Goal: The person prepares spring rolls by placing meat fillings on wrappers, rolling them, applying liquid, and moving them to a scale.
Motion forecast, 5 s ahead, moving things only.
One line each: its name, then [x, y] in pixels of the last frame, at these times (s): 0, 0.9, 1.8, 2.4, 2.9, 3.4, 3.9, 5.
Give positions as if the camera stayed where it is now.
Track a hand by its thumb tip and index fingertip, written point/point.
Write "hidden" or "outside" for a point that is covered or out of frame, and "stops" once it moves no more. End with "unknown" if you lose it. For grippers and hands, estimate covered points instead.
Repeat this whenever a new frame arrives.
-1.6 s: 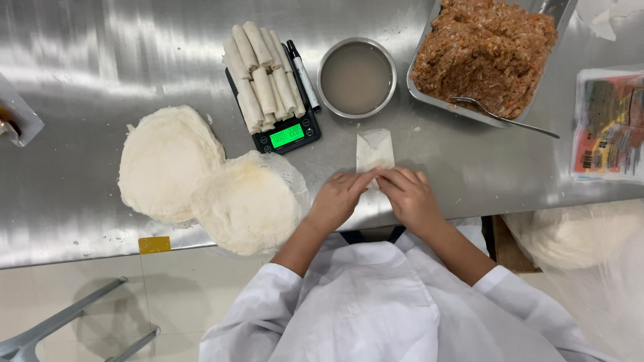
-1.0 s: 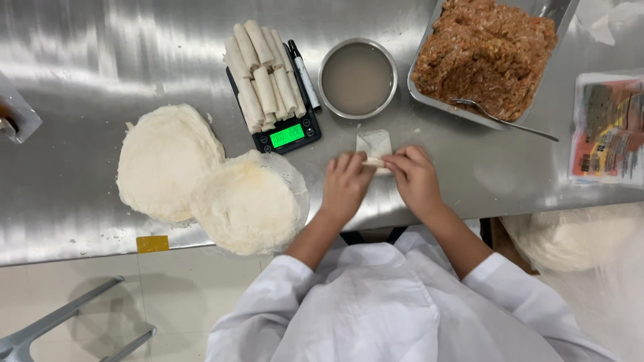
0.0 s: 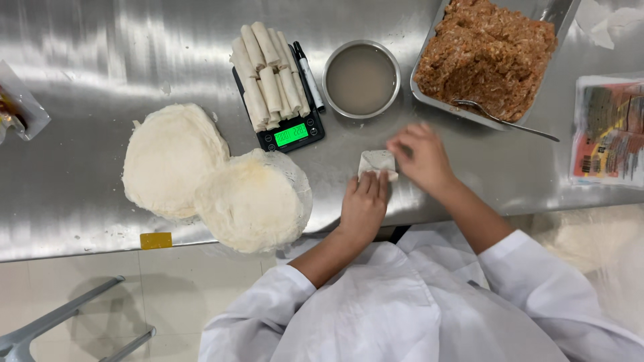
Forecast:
spring roll: [378, 169] [379, 170] [379, 166] [378, 159] [383, 186] [353, 157] [284, 92] [283, 87]
spring roll wrapper: [254, 201] [254, 201] [254, 201] [254, 201] [254, 201] [254, 201] [254, 201] [375, 190]
left hand: [378, 188]/[385, 173] [379, 183]/[383, 173] [375, 178]/[382, 172] [368, 163]/[371, 159] [375, 188]/[372, 184] [351, 183]/[357, 174] [364, 200]/[371, 191] [344, 187]/[340, 170]
right hand: [391, 147]/[390, 147] [393, 165]/[368, 161] [392, 174]/[384, 172] [393, 159]/[387, 156] [397, 189]/[389, 180] [355, 157]/[353, 133] [290, 116]/[285, 93] [416, 172]/[421, 146]

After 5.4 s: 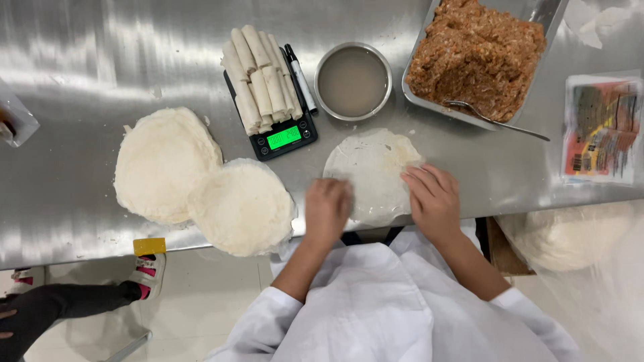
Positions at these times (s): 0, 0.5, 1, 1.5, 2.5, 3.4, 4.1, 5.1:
spring roll wrapper: [372, 176] [364, 187] [370, 187] [366, 184] [366, 176] [364, 175] [376, 171] [367, 171]
metal fork: [494, 121] [494, 121] [486, 94] [475, 114] [464, 110] [480, 116] stops
left hand: [348, 194]/[348, 185] [398, 192]/[382, 158] [408, 200]/[391, 157] [398, 231]/[403, 218] [371, 194]/[376, 202] [354, 195]/[354, 187] [356, 201]/[358, 194] [358, 194]/[369, 183]
right hand: [411, 185]/[401, 176] [482, 153]/[475, 146] [524, 103]/[493, 91] [467, 114]/[471, 112] [479, 111]/[464, 110] [383, 191]/[380, 187] [369, 194]/[358, 192] [380, 197]/[369, 192]

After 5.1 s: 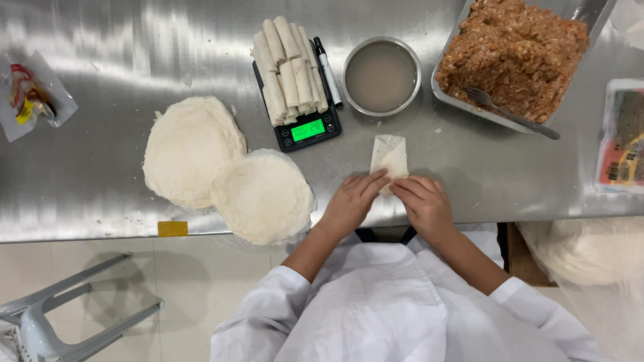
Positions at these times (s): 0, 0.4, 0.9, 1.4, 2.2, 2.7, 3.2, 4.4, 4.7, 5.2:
left hand: [378, 189]/[391, 178] [380, 170]/[379, 169] [381, 173]/[386, 165] [386, 186]/[388, 183] [382, 187]/[388, 179] [379, 179]/[385, 174] [379, 182]/[387, 172] [382, 179]/[385, 172] [376, 182]/[381, 175] [375, 171]/[380, 167]
right hand: [400, 193]/[390, 187] [403, 169]/[402, 169] [408, 171]/[395, 165] [395, 174]/[395, 171] [423, 130]/[393, 118] [398, 164]/[375, 158] [401, 164]/[378, 155] [427, 171]/[396, 165] [399, 181]/[389, 177] [392, 172]/[389, 166]

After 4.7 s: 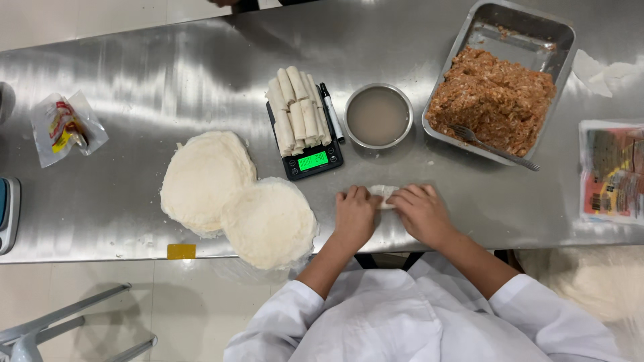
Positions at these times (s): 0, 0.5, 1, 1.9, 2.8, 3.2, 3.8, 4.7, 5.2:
spring roll wrapper: [382, 198] [383, 194] [384, 183] [385, 199] [389, 198] [390, 198] [385, 203] [384, 202] [389, 204]
left hand: [375, 209]/[380, 203] [374, 199]/[378, 195] [369, 185]/[377, 179] [383, 210]/[379, 196] [383, 206]/[386, 197] [384, 204]/[387, 198] [385, 214]/[387, 212] stops
right hand: [396, 208]/[387, 204] [390, 199]/[387, 194] [393, 179]/[388, 175] [393, 202]/[386, 186] [398, 149]/[391, 129] [401, 163]/[393, 147] [395, 204]/[382, 198] [373, 207]/[371, 197] [408, 213]/[392, 198]

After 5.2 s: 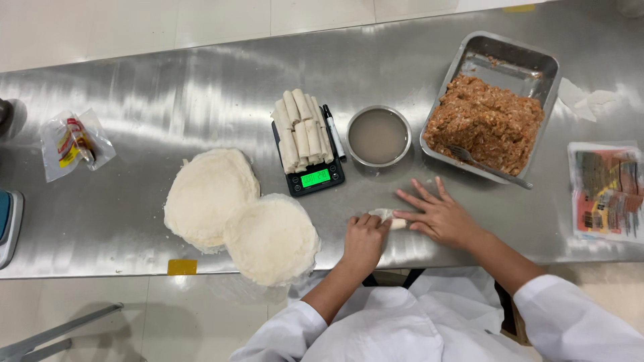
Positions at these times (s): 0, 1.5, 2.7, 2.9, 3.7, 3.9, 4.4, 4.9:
spring roll wrapper: [389, 221] [385, 210] [386, 195] [382, 193] [352, 217] [331, 208] [377, 201] [379, 209]
left hand: [383, 229]/[389, 225] [375, 213]/[375, 211] [396, 217]/[370, 178] [384, 203]/[376, 176] [355, 222]/[339, 198] [330, 215]/[317, 197] [346, 202]/[339, 182] [348, 190]/[341, 179]
right hand: [408, 230]/[392, 215] [393, 210]/[389, 207] [392, 200]/[394, 165] [379, 203]/[391, 167] [353, 214]/[345, 191] [330, 201]/[323, 186] [372, 194]/[369, 186] [374, 202]/[366, 197]

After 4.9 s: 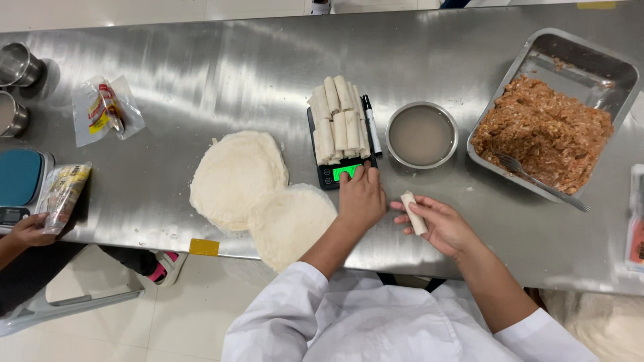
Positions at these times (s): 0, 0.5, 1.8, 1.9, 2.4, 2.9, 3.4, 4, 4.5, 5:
spring roll wrapper: [414, 213] [406, 109] [327, 87] [326, 84] [330, 79] stops
smaller stack of round wrappers: [293, 227] [293, 227] [293, 227] [293, 227] [293, 227] [294, 230] [295, 227] [423, 267] [422, 250] [430, 239]
left hand: [382, 189]/[375, 177] [342, 212]/[313, 194] [331, 211]/[311, 193] [337, 211]/[310, 193] [336, 212]/[312, 194] [335, 213]/[316, 206] [323, 212]/[316, 207] [440, 303]/[447, 293] [424, 291]/[400, 290] [400, 265]/[398, 257]
right hand: [410, 206]/[401, 199] [404, 114]/[403, 93] [332, 90]/[318, 77] [332, 89]/[317, 74] [339, 115]/[328, 93] [592, 296]/[548, 277] [415, 313]/[399, 281] [479, 256]/[482, 229] [428, 282]/[431, 266] [429, 271]/[415, 255]

